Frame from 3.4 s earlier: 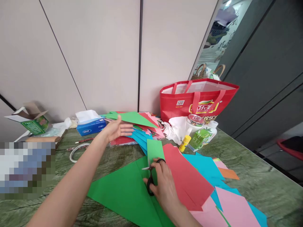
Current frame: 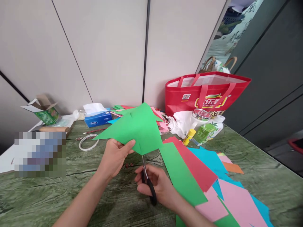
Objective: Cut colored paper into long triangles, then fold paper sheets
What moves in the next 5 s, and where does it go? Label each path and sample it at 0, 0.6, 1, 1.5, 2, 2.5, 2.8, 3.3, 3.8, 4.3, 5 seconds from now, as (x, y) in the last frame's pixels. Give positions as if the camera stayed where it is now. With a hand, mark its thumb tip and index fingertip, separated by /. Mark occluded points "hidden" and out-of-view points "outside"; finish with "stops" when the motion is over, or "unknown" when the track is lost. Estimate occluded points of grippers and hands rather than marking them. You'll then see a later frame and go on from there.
black-handled scissors: (148, 181) (151, 176) (151, 176) (151, 176) (151, 177) (152, 176) stops
left hand: (139, 143)/(135, 141) (143, 145)/(130, 154) (142, 146)/(128, 156) (141, 146)/(130, 157) (141, 146)/(131, 158) (142, 146)/(131, 158) (142, 146)/(132, 157) (142, 147)/(133, 158) (142, 146)/(136, 155) (142, 146)/(131, 158) (145, 148)/(134, 158)
right hand: (136, 191)/(136, 175) (141, 183)/(140, 171) (141, 184)/(140, 172) (140, 185)/(140, 171) (141, 185)/(140, 171) (141, 184)/(141, 172) (141, 183)/(140, 172) (141, 185)/(140, 173) (141, 183)/(141, 174) (140, 183)/(142, 174) (141, 181)/(143, 170)

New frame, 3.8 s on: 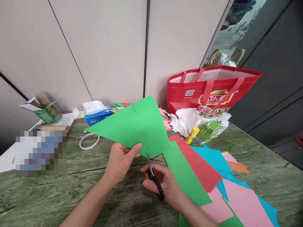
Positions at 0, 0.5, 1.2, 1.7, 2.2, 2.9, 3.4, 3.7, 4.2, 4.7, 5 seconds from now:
black-handled scissors: (153, 177) (153, 175) (154, 175) (154, 174) (154, 173) (154, 174) (156, 175) (156, 174) (156, 173) (156, 173) (159, 174)
pointed green paper sheet: (134, 127) (135, 127) (139, 130) (139, 130) (139, 129) (129, 123) (136, 130) (136, 130) (136, 130) (136, 132) (138, 134)
left hand: (142, 146)/(136, 155) (142, 146)/(132, 158) (146, 148)/(134, 159) (146, 148)/(133, 160) (145, 148)/(133, 162) (137, 140)/(135, 130) (143, 145)/(135, 130) (143, 145)/(136, 130) (143, 145)/(137, 131) (143, 145)/(138, 131) (145, 148)/(144, 141)
right hand: (142, 185)/(142, 174) (141, 184)/(143, 175) (142, 182)/(144, 171) (143, 180)/(144, 173) (142, 179)/(145, 174) (142, 182)/(146, 169) (144, 179)/(150, 171) (144, 178)/(151, 173) (144, 180)/(151, 173) (142, 180)/(152, 172) (146, 179)/(148, 165)

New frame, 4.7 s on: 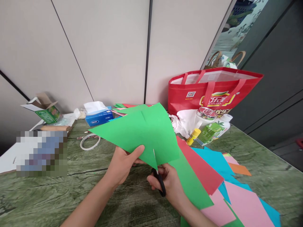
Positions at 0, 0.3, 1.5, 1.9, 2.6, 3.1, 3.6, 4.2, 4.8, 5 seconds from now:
black-handled scissors: (158, 174) (161, 175) (162, 174) (161, 173) (155, 176) (156, 182) (162, 177) stops
pointed green paper sheet: (138, 132) (140, 134) (138, 133) (139, 133) (109, 121) (124, 128) (131, 132) stops
left hand: (145, 146)/(139, 131) (147, 149)/(146, 142) (146, 148)/(142, 135) (146, 149)/(142, 135) (131, 137)/(123, 123) (134, 140)/(131, 128) (144, 147)/(141, 134) (145, 147)/(142, 138) stops
right hand: (144, 181)/(154, 173) (149, 181)/(149, 166) (148, 178)/(151, 175) (148, 177)/(153, 179) (148, 183)/(155, 173) (151, 194)/(145, 160) (146, 183)/(150, 168) (146, 182)/(150, 169) (147, 182)/(151, 168) (148, 179)/(150, 168)

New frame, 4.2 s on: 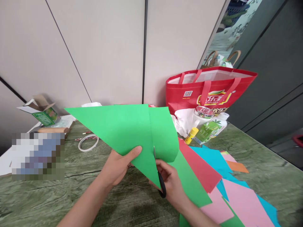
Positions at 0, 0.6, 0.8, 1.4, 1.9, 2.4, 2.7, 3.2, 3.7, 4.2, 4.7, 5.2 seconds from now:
black-handled scissors: (160, 177) (160, 175) (160, 175) (161, 173) (161, 173) (161, 172) (161, 172) (163, 171) (163, 171) (165, 172) (166, 169) (166, 164)
pointed green paper sheet: (129, 132) (129, 132) (129, 132) (133, 136) (133, 136) (133, 136) (133, 136) (137, 139) (137, 139) (138, 140) stops
left hand: (142, 147)/(140, 139) (142, 147)/(141, 139) (143, 147)/(141, 139) (144, 149)/(141, 137) (145, 149)/(141, 137) (145, 149)/(141, 138) (145, 150)/(142, 139) (148, 153)/(146, 141) (148, 153)/(147, 143) (140, 146)/(136, 131) (141, 147)/(136, 131) (142, 148)/(141, 138)
right hand: (144, 182)/(148, 169) (145, 182)/(149, 168) (146, 179)/(147, 168) (146, 176)/(149, 163) (146, 176)/(150, 165) (147, 174)/(149, 165) (147, 174)/(149, 166) (149, 171)/(152, 160) (150, 171)/(153, 161) (150, 170)/(152, 164) (151, 169)/(155, 158) (152, 167)/(156, 157)

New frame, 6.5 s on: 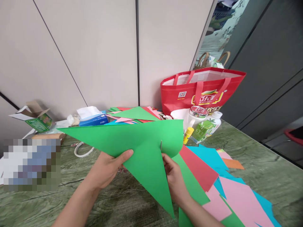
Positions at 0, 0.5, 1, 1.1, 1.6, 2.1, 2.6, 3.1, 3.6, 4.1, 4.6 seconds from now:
black-handled scissors: (163, 158) (163, 157) (162, 155) (162, 155) (165, 148) (165, 148) (165, 148) (166, 165) (158, 171) (152, 178) (152, 175)
pointed green paper sheet: (135, 150) (136, 151) (137, 151) (137, 151) (142, 157) (142, 156) (142, 156) (139, 155) (129, 171) (123, 183) (125, 183)
left hand: (133, 150)/(130, 133) (133, 152)/(132, 146) (133, 152)/(133, 146) (134, 152)/(133, 146) (138, 155)/(137, 146) (139, 155)/(137, 147) (139, 155)/(137, 147) (131, 149)/(131, 137) (121, 159)/(118, 144) (116, 171)/(113, 156) (115, 172)/(110, 157)
right hand: (150, 169)/(151, 157) (149, 169)/(152, 158) (150, 169)/(153, 159) (150, 168)/(153, 159) (152, 166)/(155, 152) (151, 167)/(155, 155) (153, 165)/(155, 156) (153, 165)/(153, 157) (145, 174)/(146, 162) (140, 182)/(140, 168) (140, 182)/(140, 170)

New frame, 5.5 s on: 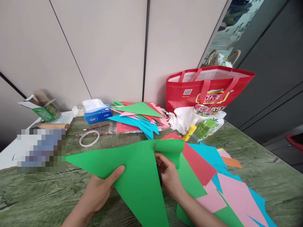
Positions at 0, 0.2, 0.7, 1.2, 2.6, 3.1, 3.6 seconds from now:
black-handled scissors: (158, 166) (158, 167) (158, 167) (158, 167) (139, 187) (133, 193) (136, 197)
pointed green paper sheet: (133, 173) (133, 173) (133, 174) (133, 175) (129, 111) (138, 111) (139, 114)
left hand: (121, 165)/(117, 151) (121, 166)/(115, 151) (122, 166)/(117, 150) (122, 165)/(118, 150) (123, 109)/(125, 111) (136, 115)/(136, 114) (170, 164)/(164, 160)
right hand: (145, 169)/(148, 160) (146, 169)/(148, 160) (145, 170)/(148, 160) (146, 170)/(148, 162) (145, 195)/(139, 178) (138, 202)/(135, 187) (160, 196)/(156, 193)

